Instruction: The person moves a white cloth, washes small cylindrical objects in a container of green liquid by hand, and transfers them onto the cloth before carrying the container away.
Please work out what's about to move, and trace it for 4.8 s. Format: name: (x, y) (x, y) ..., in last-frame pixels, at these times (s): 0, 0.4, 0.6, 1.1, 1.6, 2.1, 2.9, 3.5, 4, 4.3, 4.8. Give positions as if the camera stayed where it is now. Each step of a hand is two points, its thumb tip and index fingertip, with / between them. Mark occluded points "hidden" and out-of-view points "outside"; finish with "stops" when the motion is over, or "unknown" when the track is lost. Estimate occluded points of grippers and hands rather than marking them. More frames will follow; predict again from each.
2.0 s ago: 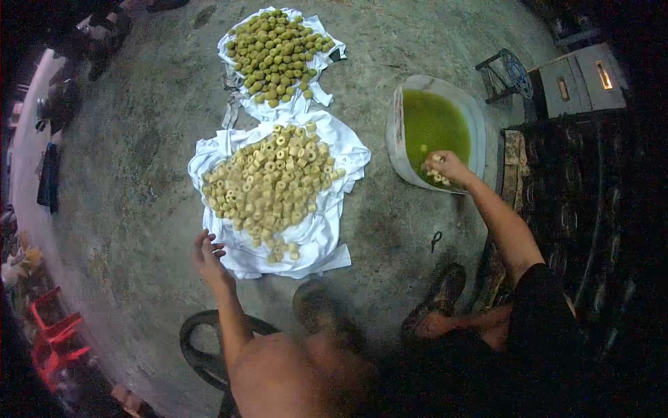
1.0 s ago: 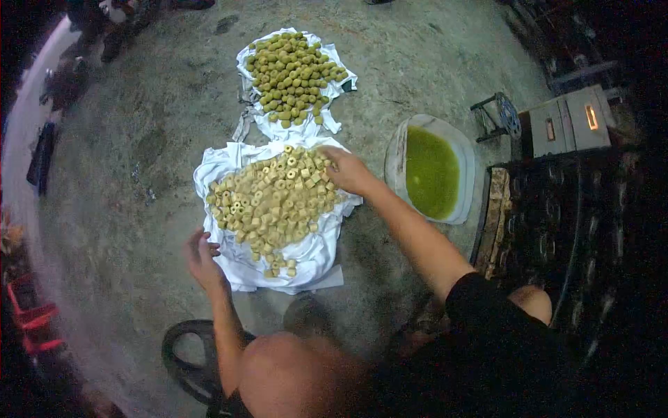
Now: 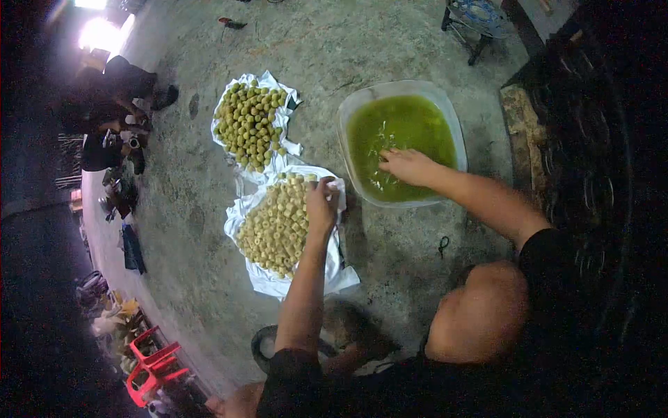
handful of pale cylindrical pieces: hidden hidden hidden hidden hidden (465, 180) hidden hidden (502, 185) (444, 137) (317, 247)
handful of pale cylindrical pieces: hidden hidden hidden hidden hidden hidden hidden hidden (403, 127) (406, 157) (257, 280)
left hand: (335, 191)/(330, 180) (290, 180)/(280, 170) (282, 178)/(277, 170) (297, 179)/(291, 171) (377, 142)/(373, 120) (436, 167)/(443, 148) (441, 191)/(433, 183) (437, 195)/(432, 187) (421, 132)/(407, 125) (415, 160)/(400, 149) (251, 275)/(258, 274)
right hand: (397, 176)/(382, 167) (401, 195)/(385, 186) (395, 191)/(379, 186) (407, 194)/(394, 190) (419, 195)/(413, 190) (457, 172)/(453, 185) (496, 196)/(504, 179) (493, 184)/(503, 181) (503, 172)/(495, 175) (438, 141)/(441, 134) (302, 252)/(314, 252)

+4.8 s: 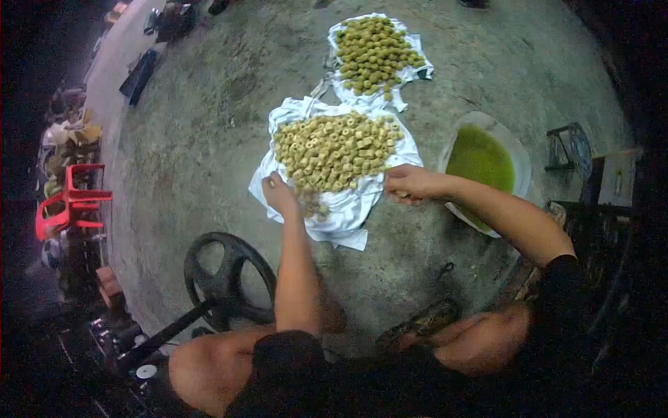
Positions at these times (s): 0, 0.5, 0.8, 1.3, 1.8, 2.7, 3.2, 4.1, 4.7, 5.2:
handful of pale cylindrical pieces: (401, 192) (275, 181) hidden hidden hidden hidden hidden hidden hidden hidden
handful of pale cylindrical pieces: hidden hidden hidden hidden hidden hidden hidden (530, 181) (500, 204) (383, 135)
left hand: (272, 172)/(276, 177) (265, 176)/(277, 176) (273, 184)/(274, 181) (282, 184)/(273, 182) (317, 173)/(306, 163) (449, 196)/(458, 184) (462, 217)/(459, 207) (496, 162)/(489, 154) (506, 209)/(505, 188) (421, 163)/(413, 139)
right hand: (385, 187)/(390, 195) (285, 198)/(279, 193) (314, 182)/(301, 176) (485, 170)/(494, 155) (455, 154)/(460, 138) (470, 163)/(471, 143) (467, 207)/(464, 198) (526, 178)/(528, 170) (505, 189)/(488, 182) (414, 120)/(395, 114)

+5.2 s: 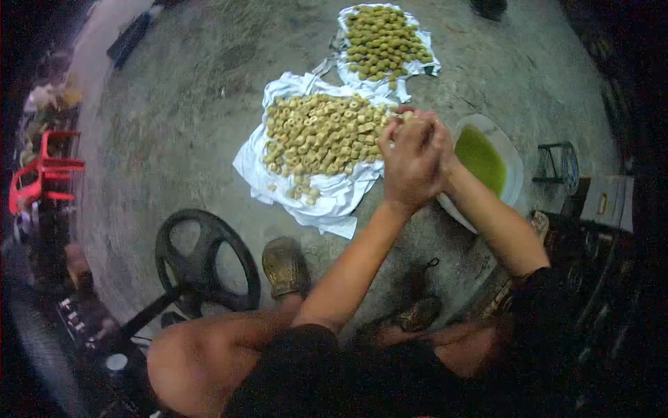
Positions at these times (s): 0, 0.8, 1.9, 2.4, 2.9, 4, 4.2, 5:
handful of pale cylindrical pieces: (405, 118) (295, 188) hidden hidden hidden hidden hidden hidden
left hand: (444, 153)/(440, 126) (279, 182)/(276, 182) (431, 173)/(420, 164) (444, 151)/(432, 143) (464, 151)/(451, 147) (476, 221)/(481, 194) (505, 296)/(506, 268) unknown
right hand: (435, 109)/(416, 100) (304, 204)/(302, 190) (482, 131)/(480, 125) (484, 135)/(483, 126) (497, 120)/(495, 112) (555, 180)/(558, 152) (562, 298)/(577, 269) unknown

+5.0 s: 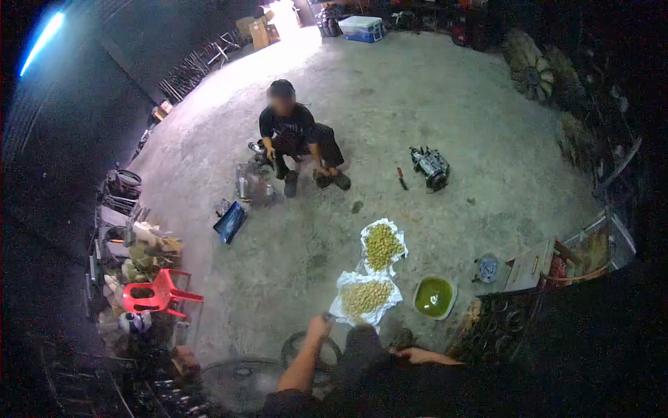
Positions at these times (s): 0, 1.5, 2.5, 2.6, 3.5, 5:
translucent plastic tub of green liquid: (434, 297) (434, 297) (434, 297) (434, 297) (432, 252) (329, 29)
left hand: (331, 321)/(329, 318) (456, 177)/(447, 184) (458, 294)/(462, 301) (451, 298)/(454, 305) (454, 272)/(449, 280) (315, 35)/(316, 39)
right hand: (397, 360)/(391, 355) (489, 148)/(483, 149) (434, 250)/(423, 251) (427, 269)/(414, 271) (422, 223)/(412, 230) (356, 13)/(358, 15)

